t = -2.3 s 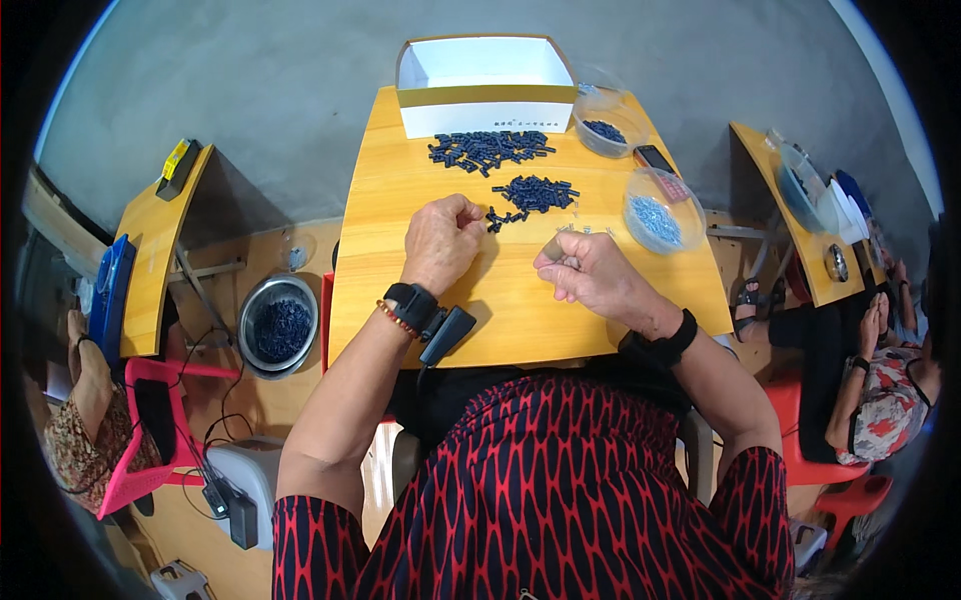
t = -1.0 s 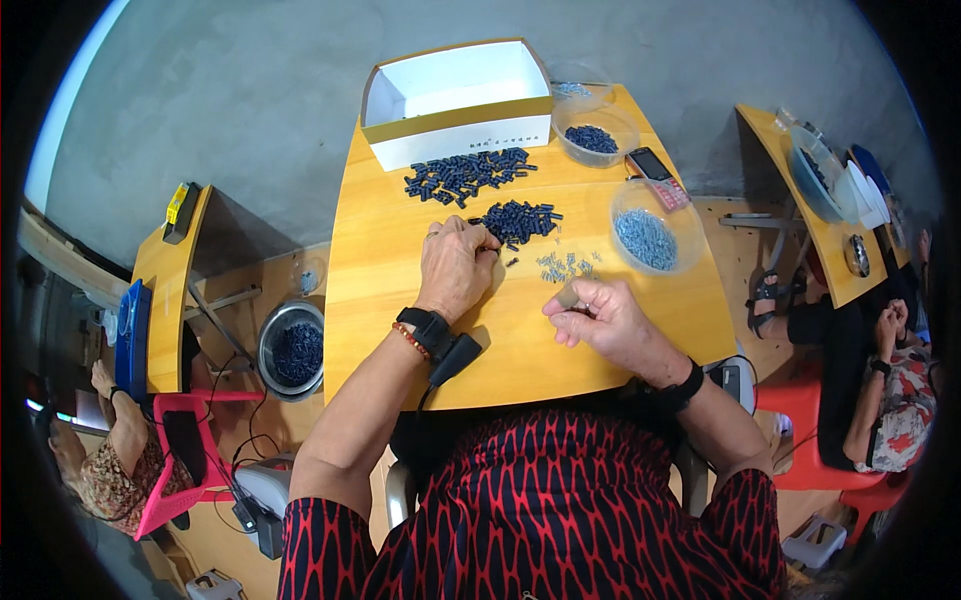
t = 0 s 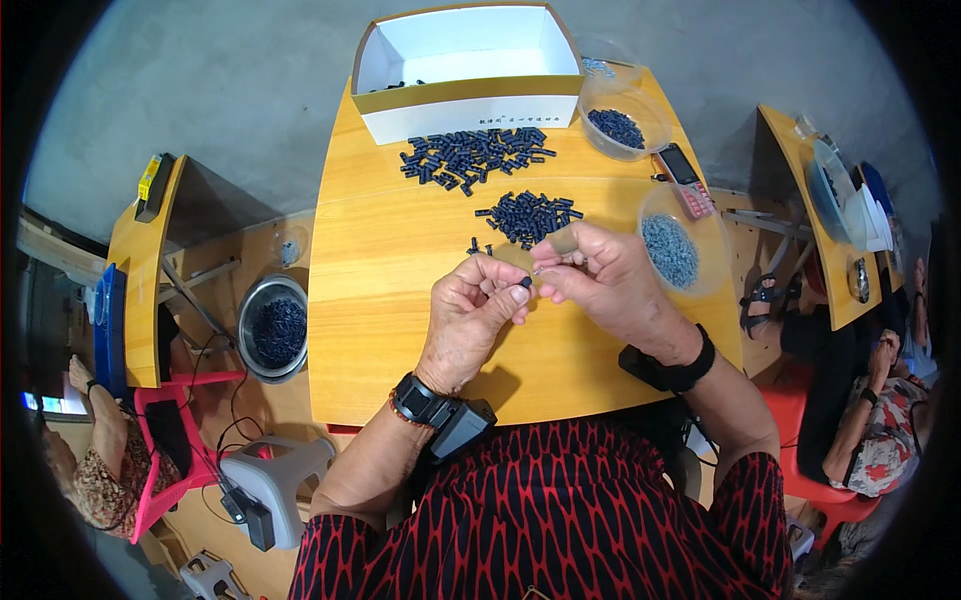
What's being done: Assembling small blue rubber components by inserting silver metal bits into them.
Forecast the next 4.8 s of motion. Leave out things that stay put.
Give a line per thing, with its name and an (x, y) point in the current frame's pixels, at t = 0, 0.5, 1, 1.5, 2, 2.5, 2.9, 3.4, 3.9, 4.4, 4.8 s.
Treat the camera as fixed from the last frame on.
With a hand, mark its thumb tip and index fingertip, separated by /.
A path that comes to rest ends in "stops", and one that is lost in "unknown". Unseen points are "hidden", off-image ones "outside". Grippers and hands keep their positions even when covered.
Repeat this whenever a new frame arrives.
dark blue tubular housing: (524, 282) (498, 272) (513, 280) (521, 286) (520, 287) (504, 278) (500, 276) (512, 281) (514, 282) stops
small dark blue plug: hidden hidden hidden hidden hidden (546, 268) (547, 267) (539, 266) (527, 264) (518, 268) (519, 279)
left hand: (522, 287)/(523, 273) (495, 271)/(493, 262) (499, 283)/(499, 277) (511, 291)/(504, 284) (512, 292)/(506, 284) (496, 284)/(494, 278) (492, 281)/(493, 267) (505, 287)/(507, 281) (509, 285)/(511, 279) (513, 291)/(514, 281) (516, 290)/(518, 287)
right hand: (548, 268)/(544, 262) (545, 270)/(543, 268) (533, 271)/(532, 267) (539, 284)/(538, 281) (537, 287)/(550, 286) (579, 248)/(574, 246) (561, 271)/(565, 268) (548, 266)/(554, 268) (539, 264)/(531, 256) (531, 270)/(522, 263) (528, 277)/(529, 279)

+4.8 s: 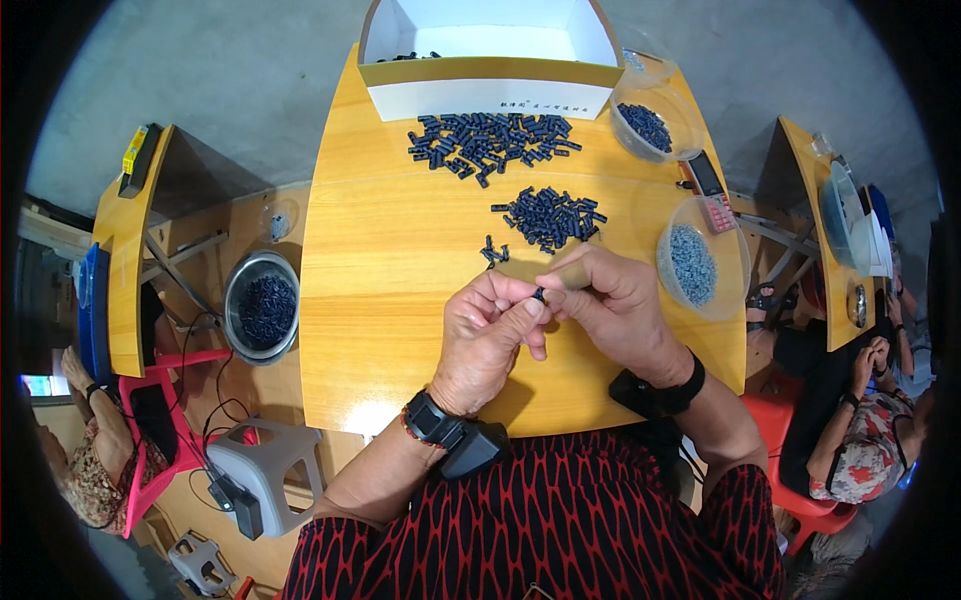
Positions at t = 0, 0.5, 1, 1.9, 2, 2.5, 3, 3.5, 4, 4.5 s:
dark blue tubular housing: (538, 295) (540, 289) (541, 293) (550, 304) (550, 304) (547, 294) (374, 266) hidden hidden hidden
small dark blue plug: (541, 289) (543, 282) (543, 287) (547, 290) (547, 290) (550, 291) (375, 261) hidden hidden hidden
left hand: (535, 299)/(536, 295) (534, 298)/(535, 292) (543, 304)/(537, 296) (546, 311)/(549, 315) (545, 311)/(548, 317) (544, 307)/(543, 311) (378, 273)/(371, 272) (270, 342)/(270, 346) (295, 358)/(299, 356) (264, 322)/(260, 312)
right hand: (550, 288)/(551, 290) (561, 289)/(548, 273) (552, 288)/(562, 288) (552, 328)/(549, 288) (551, 326)/(553, 294) (563, 320)/(555, 289) (562, 249)/(554, 227) (569, 251)/(555, 237) (557, 276)/(557, 270) (548, 256)/(552, 250)

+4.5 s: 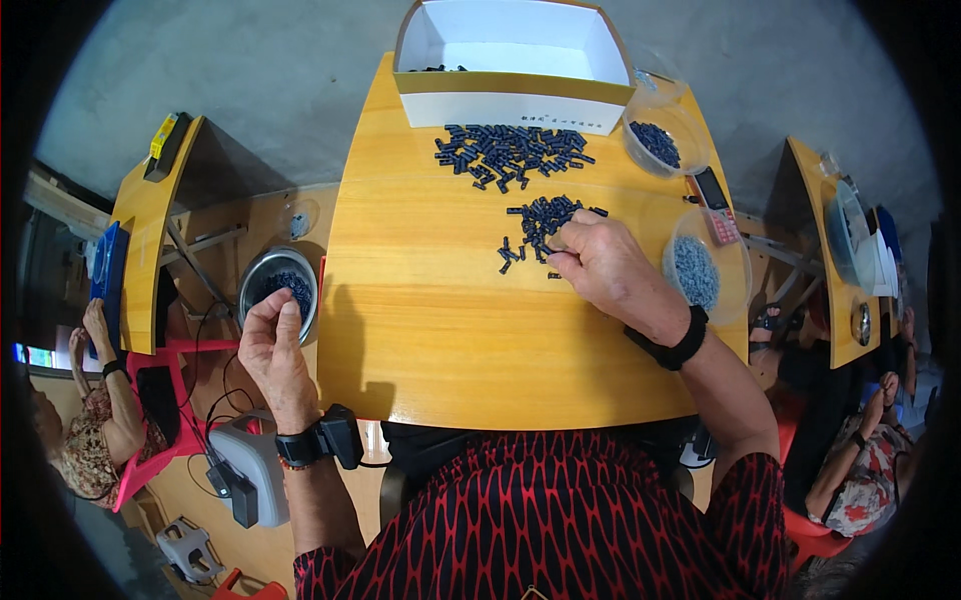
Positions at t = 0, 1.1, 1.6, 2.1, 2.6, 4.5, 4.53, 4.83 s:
left hand: (286, 305)/(283, 296) (554, 320)/(552, 310) (544, 314)/(544, 304) stops
right hand: (561, 259)/(565, 254) (628, 317)/(633, 311) (621, 327)/(623, 322) (605, 324)/(608, 319) (601, 327)/(602, 321) (568, 311)/(573, 309) (567, 313)/(570, 309) (571, 307)/(580, 307)

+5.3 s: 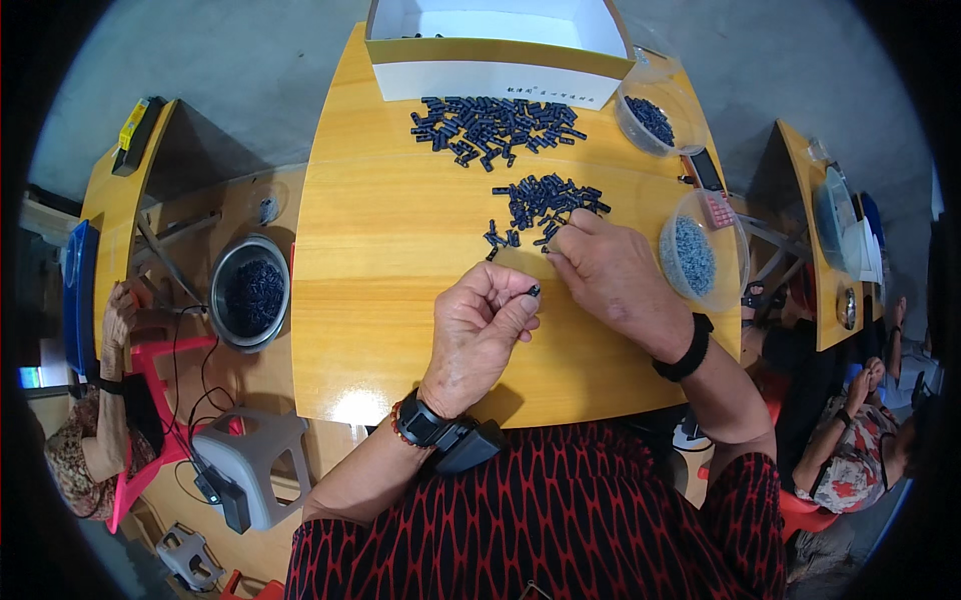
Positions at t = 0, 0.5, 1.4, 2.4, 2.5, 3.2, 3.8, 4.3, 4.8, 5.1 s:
small dark blue plug: (545, 249) (556, 267) (541, 275) (539, 281) (537, 283) (535, 279) (531, 281) (532, 278) stops
right hand: (563, 257)/(574, 254) (565, 272)/(564, 261) (550, 274)/(547, 269) (547, 282)/(563, 289) (547, 285)/(564, 292) (553, 283)/(547, 278) (536, 320)/(550, 288) (534, 319)/(558, 298) (535, 319)/(542, 298) (586, 246)/(594, 238)

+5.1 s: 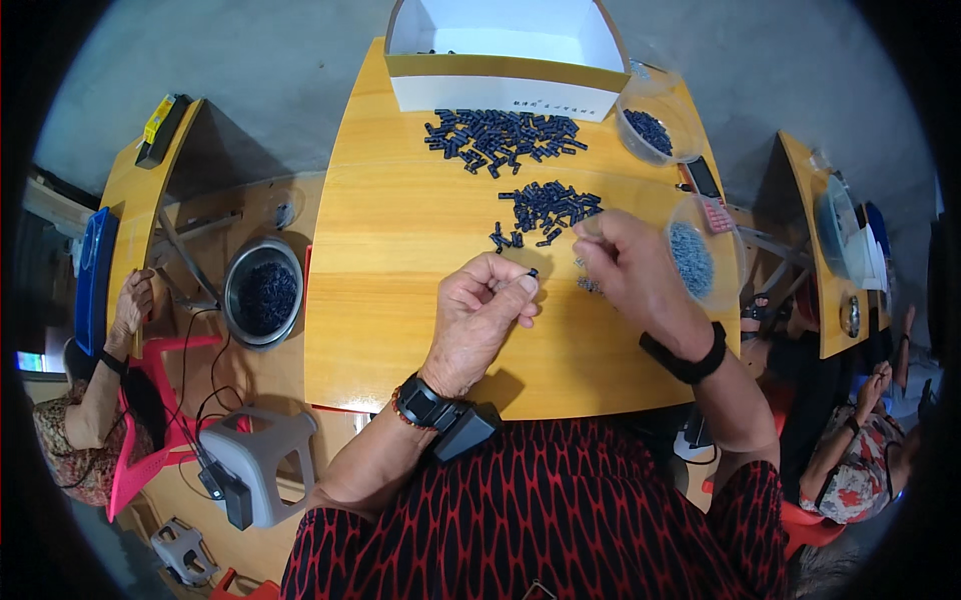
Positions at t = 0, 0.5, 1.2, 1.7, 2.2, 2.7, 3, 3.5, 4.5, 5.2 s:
dark blue tubular housing: (533, 273) (275, 278) hidden hidden hidden hidden hidden hidden hidden hidden
dark blue tubular housing: hidden hidden (552, 240) (536, 277) (542, 284) (526, 279) stops
left hand: (530, 281)/(530, 285) (280, 284)/(274, 283) (285, 352)/(283, 343) (517, 297)/(510, 272) (539, 289)/(542, 274) (525, 282)/(528, 269) (528, 284)/(529, 269) (526, 287)/(525, 274) (515, 284)/(510, 275) (526, 289)/(515, 282)
right hand: (584, 247)/(592, 240) (568, 235)/(574, 239) (567, 246)/(571, 242) (554, 282)/(554, 269) (608, 272)/(606, 266) (604, 268)/(602, 264) (588, 270)/(592, 268) (579, 275)/(582, 268) (546, 278)/(553, 275) (552, 281)/(560, 275)

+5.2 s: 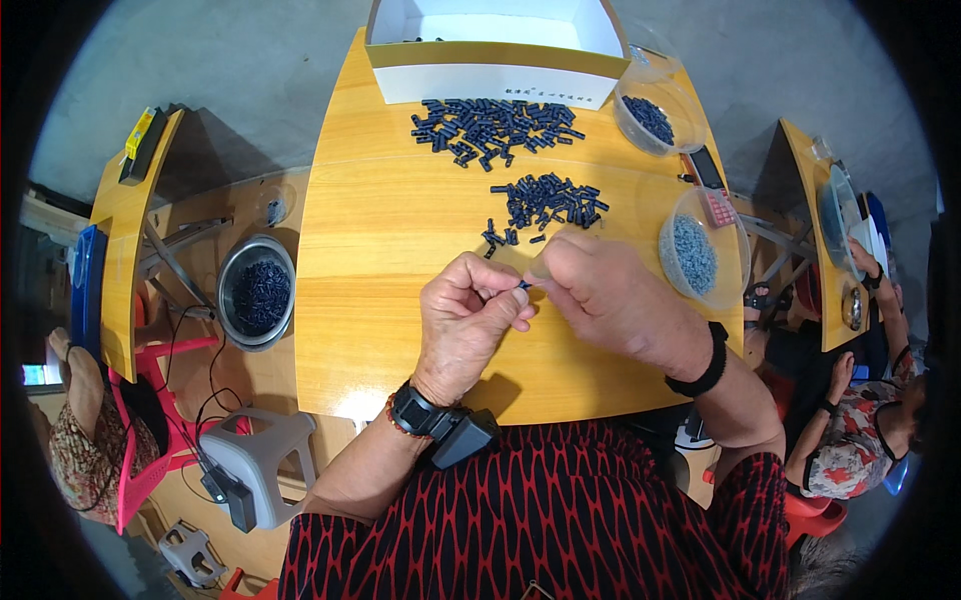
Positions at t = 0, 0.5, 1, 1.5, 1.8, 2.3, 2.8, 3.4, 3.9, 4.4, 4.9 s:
dark blue tubular housing: (522, 285) (531, 291) (522, 282) (503, 271) (488, 265) (481, 261) (484, 261) (485, 262) (482, 261) (490, 264) (505, 270)
dark blue tubular housing: hidden hidden hidden hidden hidden (488, 161) (480, 191) (559, 228) (538, 261) (543, 261) hidden
small dark blue plug: hidden hidden hidden hidden hidden hidden hidden (536, 240) (536, 240) (537, 240) (527, 264)
left hand: (523, 291)/(511, 284) (526, 298)/(516, 295) (517, 288)/(506, 284) (504, 276)/(498, 267) (491, 271)/(484, 257) (484, 267)/(473, 256) (487, 268)/(478, 254) (488, 269)/(483, 256) (486, 266)/(480, 253) (493, 271)/(487, 258) (505, 277)/(499, 267)
right hand: (550, 283)/(559, 278) (553, 286)/(556, 268) (543, 289)/(553, 287) (544, 221)/(543, 216) (496, 159)/(495, 156) (500, 153)/(501, 153) (500, 193)/(499, 185) (566, 239)/(561, 224) (550, 265)/(548, 255) (557, 241)/(557, 236) (540, 261)/(531, 254)

